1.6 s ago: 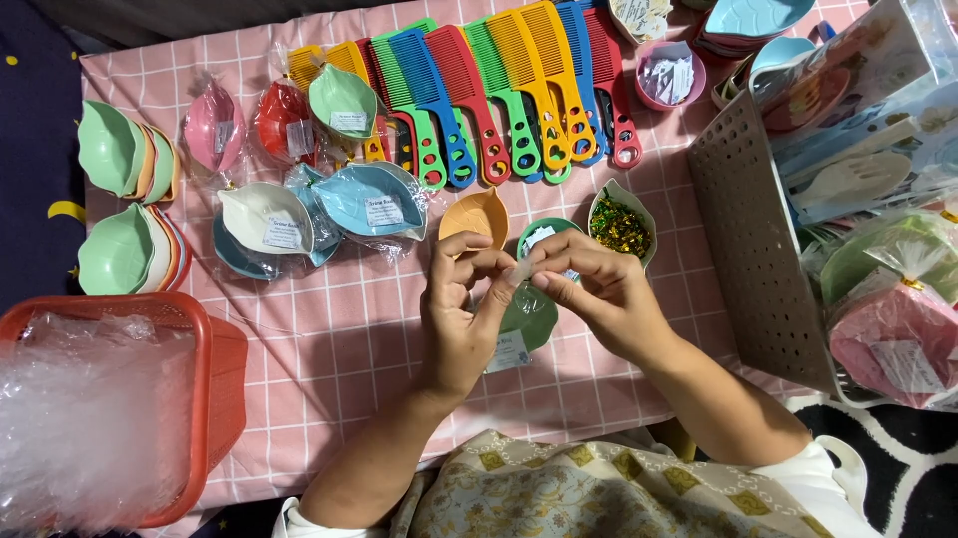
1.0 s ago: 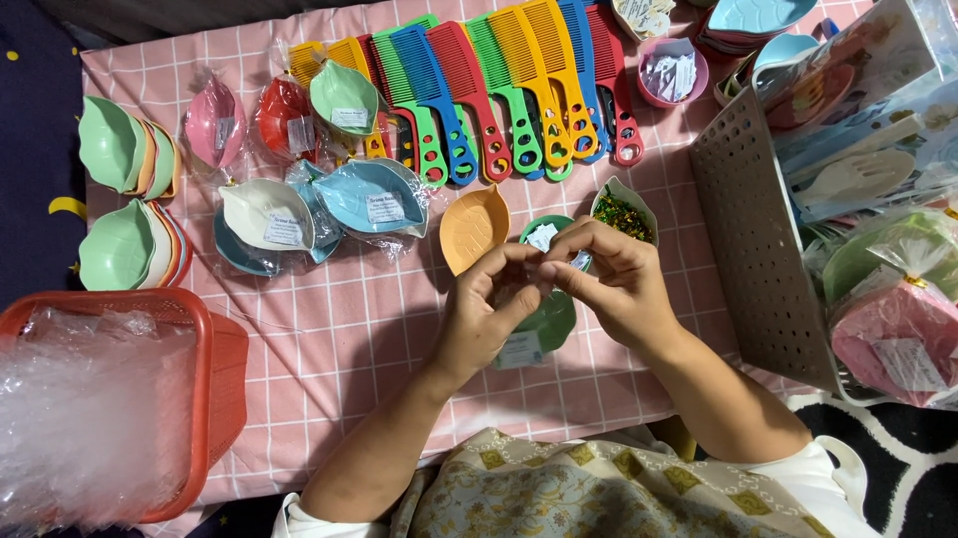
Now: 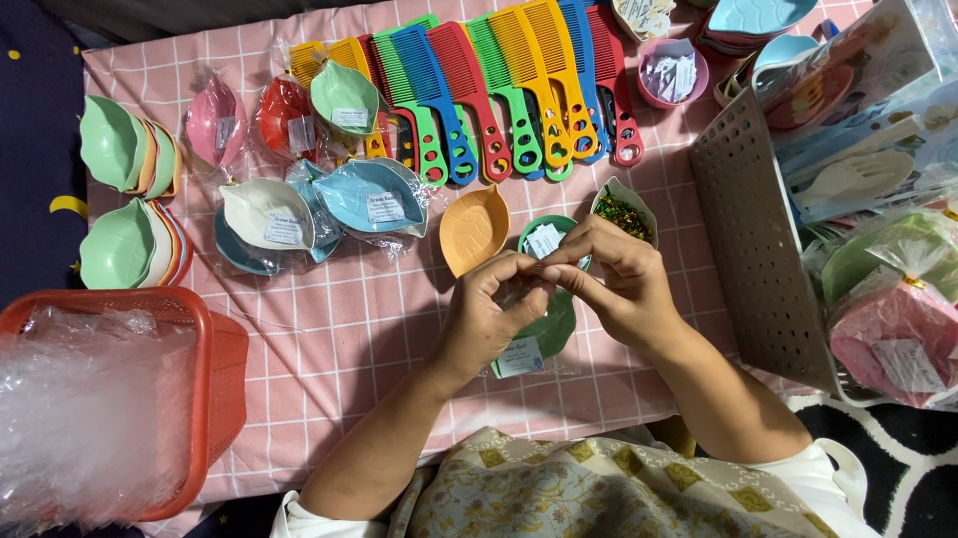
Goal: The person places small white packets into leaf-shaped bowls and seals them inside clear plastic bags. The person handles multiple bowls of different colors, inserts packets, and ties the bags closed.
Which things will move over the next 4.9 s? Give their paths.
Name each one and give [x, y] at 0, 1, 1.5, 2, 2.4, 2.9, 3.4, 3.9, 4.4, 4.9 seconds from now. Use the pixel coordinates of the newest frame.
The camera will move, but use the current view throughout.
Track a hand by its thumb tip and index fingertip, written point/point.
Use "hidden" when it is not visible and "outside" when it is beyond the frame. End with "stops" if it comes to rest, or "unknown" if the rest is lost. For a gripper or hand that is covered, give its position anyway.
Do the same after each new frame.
green leaf bowl in clear bag: [539, 326] [543, 320] [504, 304] [507, 325] [513, 318] [513, 319] [515, 321] [517, 320] [516, 321] [528, 323]
left hand: [553, 290]/[555, 283] [560, 288]/[559, 289] [479, 243]/[485, 227] [448, 285]/[455, 268] [466, 300]/[467, 279] [460, 290]/[461, 289] [462, 292]/[463, 290] [459, 290]/[463, 288] [460, 291]/[462, 290] [516, 337]/[505, 329]
right hand: [543, 271]/[542, 267] [554, 262]/[548, 263] [527, 269]/[512, 247] [514, 324]/[501, 294] [502, 376]/[492, 315] [500, 370]/[488, 317] [501, 378]/[489, 317] [520, 370]/[511, 317] [523, 361]/[507, 322] [527, 375]/[513, 335]

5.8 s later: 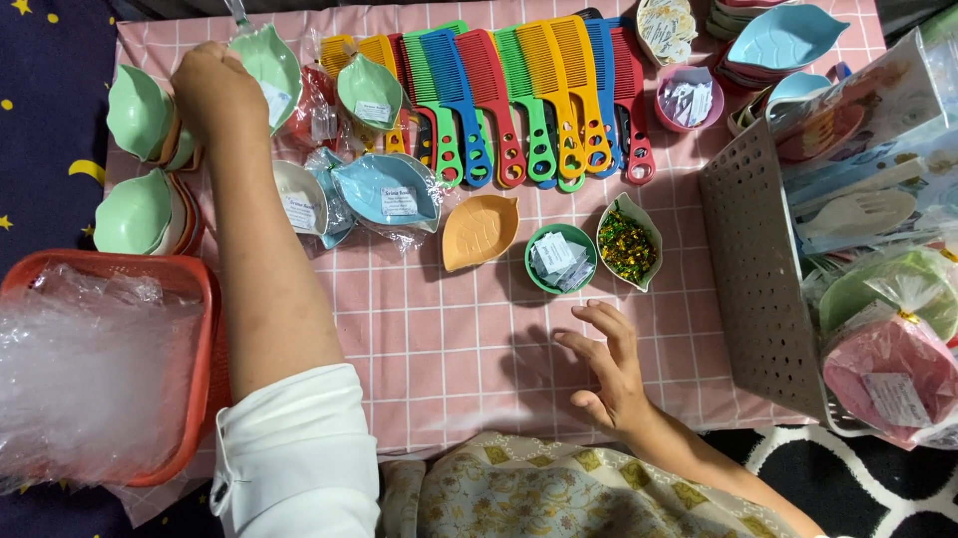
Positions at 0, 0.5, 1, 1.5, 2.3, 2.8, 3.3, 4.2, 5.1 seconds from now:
green leaf bowl in clear bag: [265, 78] [283, 99] stops
orange leaf bowl: [481, 232] [481, 232] [481, 232] [481, 232] [481, 232] [496, 232] [509, 195] [520, 254] [511, 248]
clear plastic bag: hidden hidden hidden hidden [493, 342] [501, 328] [501, 307] [504, 298] [505, 296]
left hand: [219, 64]/[234, 56] [247, 76]/[213, 58] [235, 340]/[191, 346] [125, 381]/[129, 368] [476, 285]/[476, 281] [457, 287]/[466, 274] [472, 280]/[484, 275] [500, 261]/[480, 199] [487, 238]/[501, 237]
right hand: [582, 403]/[559, 337] [578, 400]/[557, 340] [569, 390]/[553, 338] [559, 387]/[554, 341] [541, 220]/[544, 205] [521, 203]/[523, 190] [543, 153]/[528, 140] [539, 205]/[535, 204] [544, 175]/[536, 181]

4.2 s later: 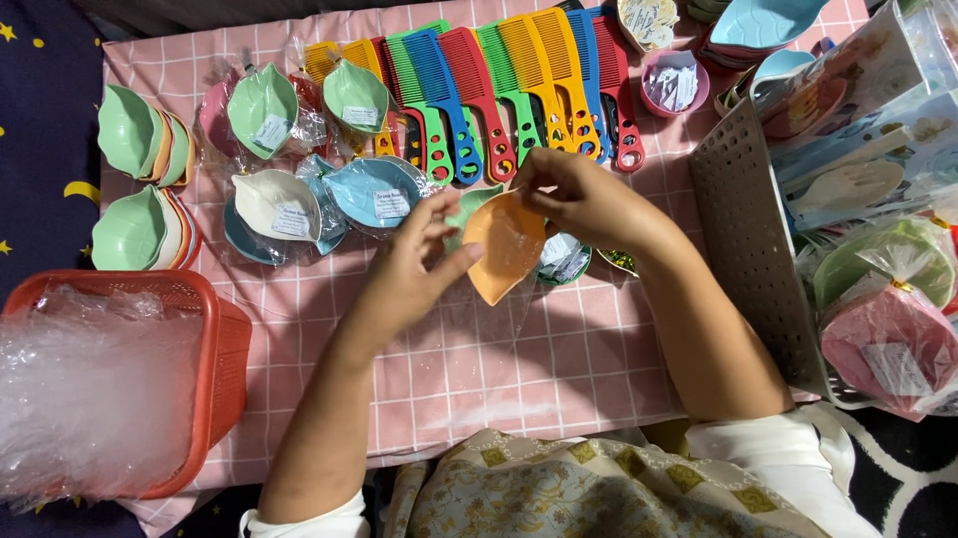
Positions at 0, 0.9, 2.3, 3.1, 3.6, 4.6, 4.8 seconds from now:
orange leaf bowl: [503, 245] [497, 242] [479, 233] stops
left hand: [486, 254]/[463, 194] [475, 234]/[490, 232] [454, 232]/[465, 222] stops
right hand: [524, 197]/[519, 197] [526, 167]/[519, 174] [600, 191]/[585, 158] [566, 238]/[574, 238] [560, 253]/[553, 242] stops

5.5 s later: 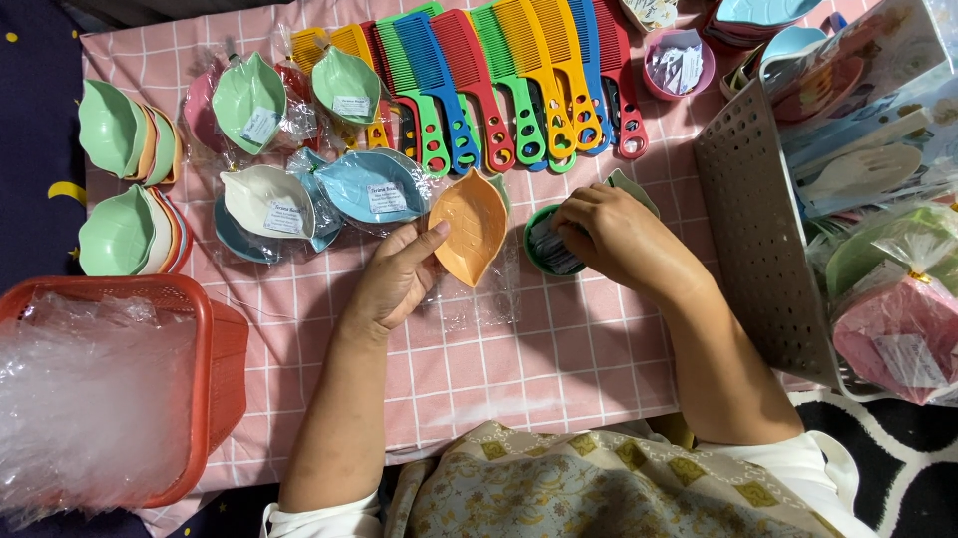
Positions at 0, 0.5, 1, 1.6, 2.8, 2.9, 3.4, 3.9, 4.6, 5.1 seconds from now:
orange leaf bowl: [469, 227] [468, 227] [469, 227] [473, 232] [522, 278] [522, 278] [516, 265] [505, 292] [496, 282] [493, 284]
clear plastic bag: [473, 281] [473, 280] [474, 281] [475, 284] [498, 318] [497, 318] [493, 311] [496, 319] [492, 288] [496, 276]
small white paper packet: hidden hidden [554, 233] [568, 253] [548, 237] [543, 244] [512, 265] [503, 289] [490, 279] [490, 282]
left hand: [445, 220]/[459, 210] [445, 221]/[459, 211] [445, 222]/[460, 212] [450, 224]/[464, 216] [505, 268]/[526, 251] [506, 268]/[525, 253] [497, 261]/[514, 248] [488, 257]/[511, 242] [469, 231]/[494, 209] [459, 229]/[473, 211]
right hand: [563, 235]/[563, 235] [579, 253]/[583, 245] [574, 252]/[578, 245] [580, 252]/[576, 241] [554, 223]/[541, 217] [549, 228]/[536, 217] [546, 225]/[533, 200] [516, 258]/[512, 234] [558, 209]/[569, 161] [536, 226]/[538, 215]

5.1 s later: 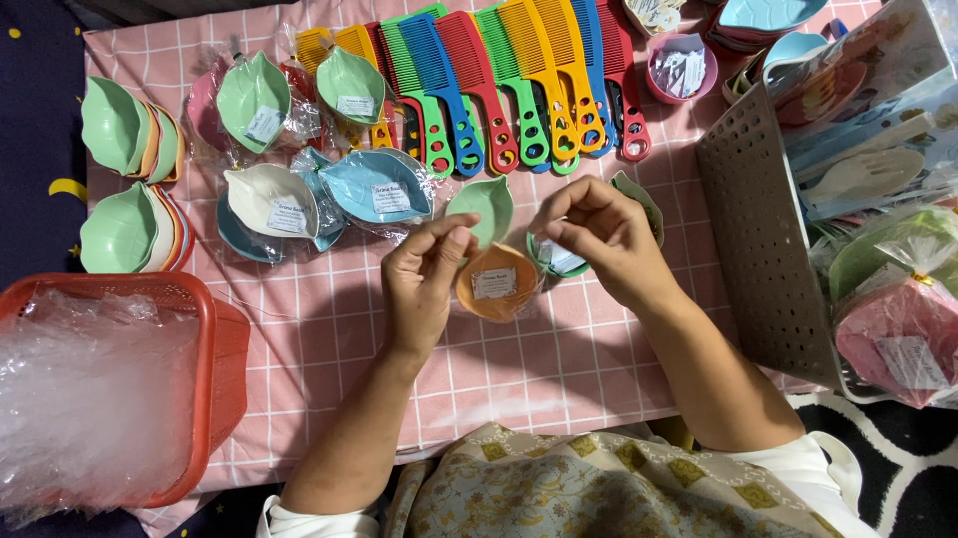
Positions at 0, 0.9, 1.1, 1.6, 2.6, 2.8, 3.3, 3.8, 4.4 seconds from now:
orange leaf bowl: [497, 284] [526, 280] [529, 278] [530, 283] [522, 299] [523, 303] [529, 306] [526, 273] [522, 280]
clear plastic bag: [500, 276] [523, 274] [524, 273] [524, 277] [519, 284] [523, 289] [526, 290] [524, 270] [520, 276]
small white paper packet: [494, 282] [522, 288] hidden hidden [519, 304] [519, 310] [524, 310] hidden hidden
left hand: [463, 230]/[477, 212] [493, 260]/[491, 249] [497, 261]/[497, 256] [511, 273]/[498, 245] [493, 247]/[490, 251] [508, 247]/[504, 251] [519, 264]/[512, 251] [502, 258]/[500, 256] [505, 251]/[505, 254]
right hand: [540, 227]/[542, 216] [513, 265]/[520, 256] [520, 255]/[526, 236] [525, 252]/[533, 231] [514, 263]/[509, 249] [517, 260]/[516, 246] [517, 258]/[514, 245] [523, 255]/[521, 237] [515, 254]/[510, 248]

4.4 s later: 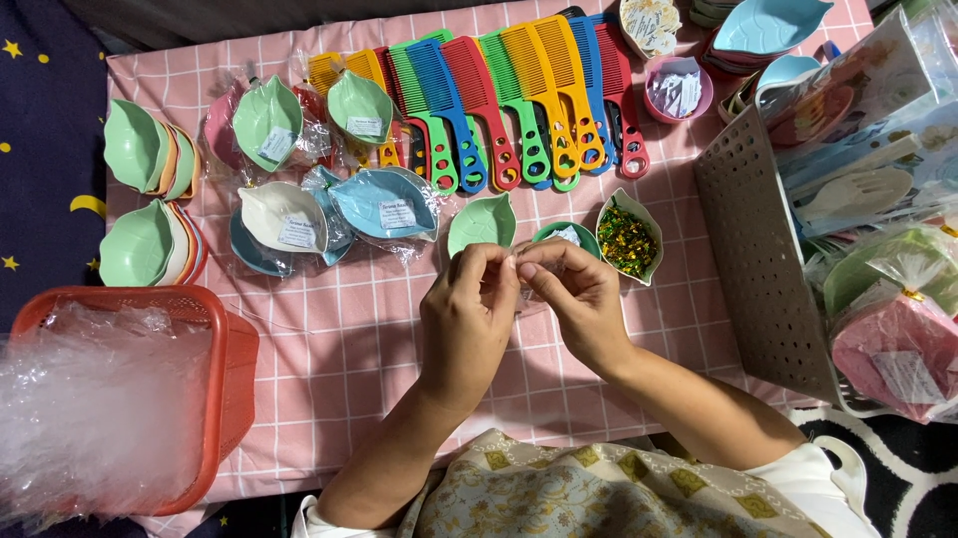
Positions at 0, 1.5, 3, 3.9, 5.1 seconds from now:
orange leaf bowl: [524, 291] [528, 302] [511, 318] [521, 312] [495, 291]
clear plastic bag: [522, 287] [526, 296] [511, 312] [524, 303] [493, 289]
small white paper packet: hidden hidden hidden [517, 323] [496, 309]
left hand: [507, 263]/[508, 266] [515, 268]/[513, 271] [524, 291]/[540, 255] [543, 264]/[553, 264] [481, 227]/[503, 245]
right hand: [517, 266]/[512, 260] [525, 270]/[514, 273] [521, 285]/[521, 280] [544, 241]/[554, 246] [626, 232]/[625, 228]

